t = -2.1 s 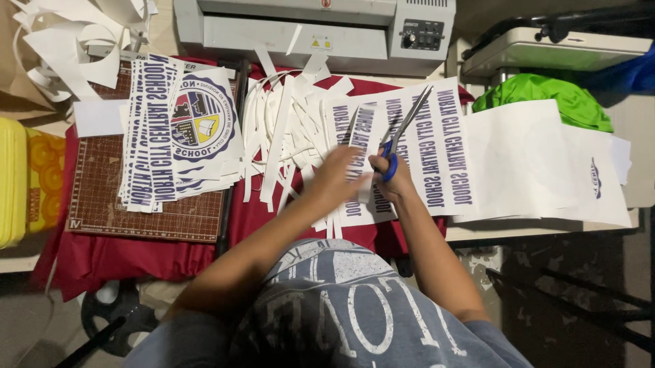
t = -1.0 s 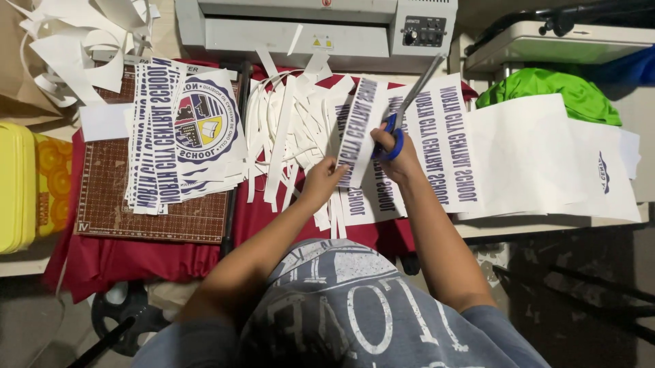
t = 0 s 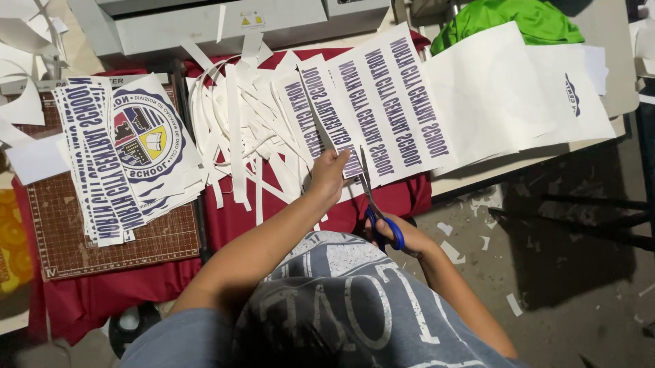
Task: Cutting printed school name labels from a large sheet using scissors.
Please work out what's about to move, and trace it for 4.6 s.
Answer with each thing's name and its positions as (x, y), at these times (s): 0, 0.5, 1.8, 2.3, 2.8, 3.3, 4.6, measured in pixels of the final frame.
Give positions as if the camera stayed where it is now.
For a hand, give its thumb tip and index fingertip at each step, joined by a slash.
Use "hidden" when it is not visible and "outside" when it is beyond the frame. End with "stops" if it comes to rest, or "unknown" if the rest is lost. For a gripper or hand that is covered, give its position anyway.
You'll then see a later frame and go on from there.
blue-handled scissors: (372, 204) (369, 206) (352, 200) (355, 190) stops
printed school name strip: (330, 121) (327, 121) (321, 131) (325, 132) (328, 137) (322, 136) (327, 144)
left hand: (347, 150)/(349, 155) (345, 151)/(347, 155) (336, 167)/(340, 167) (338, 171)/(340, 171) (342, 174)/(342, 178) (324, 155)/(334, 164) (326, 148)/(329, 150)
right hand: (379, 222)/(367, 228) (371, 220)/(368, 231) (349, 211)/(352, 223) (349, 195)/(351, 210) (354, 193)/(355, 210) (352, 195)/(354, 211) (348, 197)/(351, 214)

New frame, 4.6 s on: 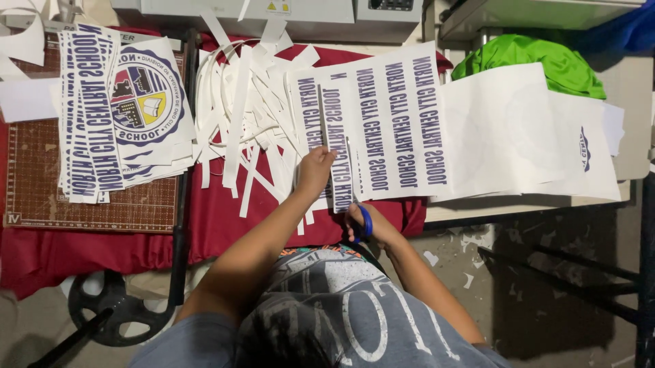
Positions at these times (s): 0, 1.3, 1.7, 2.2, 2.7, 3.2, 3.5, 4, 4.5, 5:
blue-handled scissors: (356, 202) (347, 179) (343, 181) (349, 176) (347, 179) (347, 171) (348, 164) (365, 165) (354, 165) (353, 169)
printed school name strip: (337, 148) (332, 152) (326, 156) (333, 162) (332, 161) (332, 162) (329, 165) (298, 138) (290, 143) (287, 148)
left hand: (335, 152)/(337, 154) (331, 162)/(335, 162) (320, 134)/(320, 141) (327, 125)/(328, 133) (328, 126)/(328, 135) (332, 132)/(331, 140) (332, 137)/(331, 142) (305, 128)/(306, 134) stops
right hand: (349, 205)/(348, 222) (339, 187)/(338, 198) (338, 192)/(337, 200) (339, 184)/(331, 183) (331, 188)/(325, 182) (333, 177)/(325, 179) (338, 171)/(330, 180) (389, 188)/(363, 195) (370, 188)/(354, 193) (363, 190)/(354, 194)

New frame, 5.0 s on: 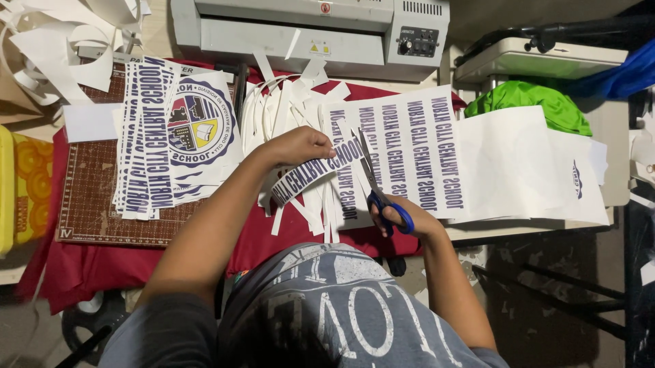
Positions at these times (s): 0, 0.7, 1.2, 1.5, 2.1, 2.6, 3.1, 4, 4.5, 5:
blue-handled scissors: (377, 192) (366, 132) (352, 136) (360, 155) (420, 213) (467, 210) (549, 220) (574, 250) (449, 248) (392, 257)
printed school name strip: (317, 170) (314, 181) (170, 133) (151, 118) (149, 138) stops
sheet of printed school names: (399, 158) (399, 158) (399, 158) (399, 158) (417, 150) (414, 156) (455, 165) (464, 171) (420, 144) (421, 142)
left hand: (334, 155)/(332, 160) (318, 182)/(321, 168) (168, 129)/(163, 118) (175, 114)/(145, 90) (388, 187)/(401, 165) (339, 187)/(342, 175) (371, 169)/(364, 156) (383, 167)/(382, 150) (367, 183)/(366, 165) (360, 200)/(361, 180)
right hand: (388, 212)/(375, 215) (346, 152)/(349, 149) (335, 156)/(336, 159) (344, 169)/(346, 172) (407, 217)/(418, 217) (443, 206)/(447, 209) (507, 202)/(507, 202) (545, 233)/(535, 223) (437, 263)/(435, 259) (405, 272)/(385, 274)

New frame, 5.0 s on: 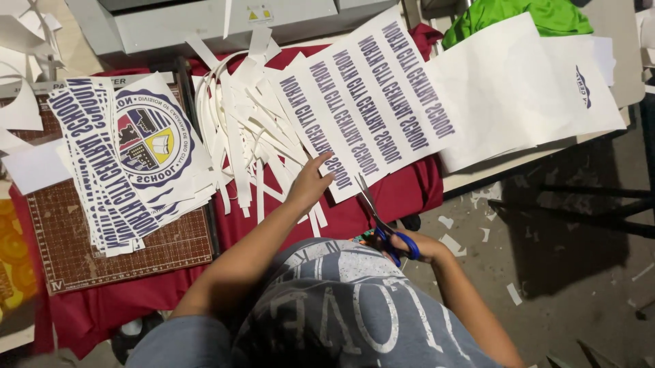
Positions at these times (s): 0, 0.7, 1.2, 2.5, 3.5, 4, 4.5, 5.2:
blue-handled scissors: (381, 225) (373, 219) (365, 206) (343, 181) (340, 181) (337, 171) (335, 159) (328, 141)
sheet of printed school names: (365, 107) (359, 107) (361, 113) (348, 120) (346, 138) (347, 146) (349, 152) (366, 146)
left hand: (334, 176)/(330, 155) (330, 174)/(329, 152) (331, 178)/(331, 153) (314, 168)/(307, 142) (308, 161)/(303, 138) (311, 166)/(301, 141) (311, 165)/(305, 139) (306, 161)/(302, 135)
right hand: (395, 238)/(379, 242) (378, 232)/(380, 244) (372, 214)/(365, 227) (337, 182)/(337, 202) (333, 184)/(340, 199) (327, 175)/(334, 189) (324, 162)/(326, 176) (320, 143)/(326, 160)

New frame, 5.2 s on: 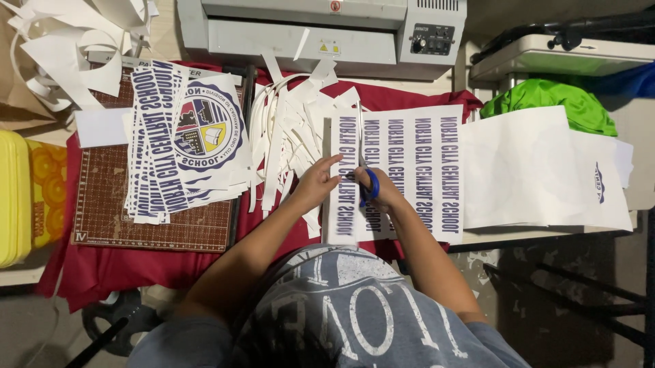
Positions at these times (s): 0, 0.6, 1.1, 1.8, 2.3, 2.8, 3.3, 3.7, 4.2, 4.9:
blue-handled scissors: (363, 168) (413, 123) (400, 134) (360, 181) (360, 180) (359, 178) (357, 174) (360, 172) (382, 200) (375, 233)
printed school name strip: (346, 176) (344, 178) (310, 143) (301, 126) (299, 127) (298, 126) (297, 126) (298, 129) (354, 130) (343, 141)
left hand: (340, 180)/(342, 156) (326, 173)/(344, 152) (348, 143)/(349, 137) (338, 126)/(340, 116) (336, 126)/(338, 114) (334, 127)/(336, 115) (335, 126)/(336, 113) (339, 130)/(340, 118) (374, 169)/(377, 161) (351, 183)/(350, 187)
right hand: (357, 167)/(355, 185) (385, 141)/(390, 137) (373, 141)/(379, 140) (363, 208)/(344, 192) (362, 205)/(344, 192) (359, 202)/(342, 190) (347, 196)/(345, 196) (352, 192)/(348, 195) (376, 199)/(371, 206) (379, 245)/(368, 252)

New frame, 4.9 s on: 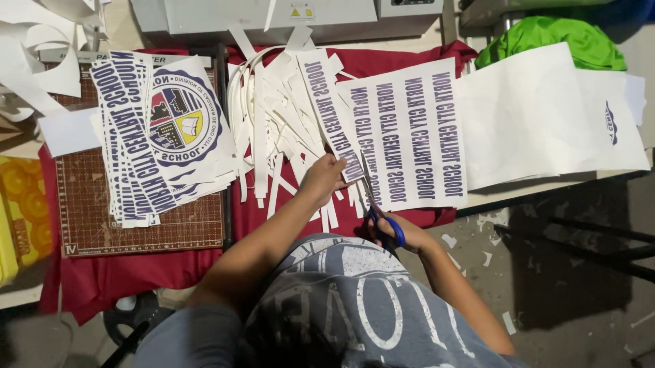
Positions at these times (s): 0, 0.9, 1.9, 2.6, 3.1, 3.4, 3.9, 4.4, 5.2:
blue-handled scissors: (375, 209) (370, 203) (365, 188) (358, 178) (356, 177) (356, 172) (356, 170) (357, 164) (357, 146)
printed school name strip: (331, 116) (333, 116) (332, 119) (326, 128) (324, 135) (329, 135) (333, 143) (335, 146) (344, 148)
left hand: (345, 159)/(345, 163) (346, 159)/(341, 165) (341, 164)/(343, 166) (339, 171)/(341, 172) (339, 176)/(340, 177) (341, 181)/(344, 178) (346, 188)/(348, 185) (347, 192)/(350, 189) (354, 193)/(361, 186)
right hand: (380, 221)/(370, 228) (374, 208)/(367, 222) (355, 190)/(361, 208) (349, 179)/(356, 201) (347, 177)/(348, 193) (346, 173)/(346, 186) (347, 171)/(346, 186) (349, 164)/(347, 181) (351, 144)/(348, 164)

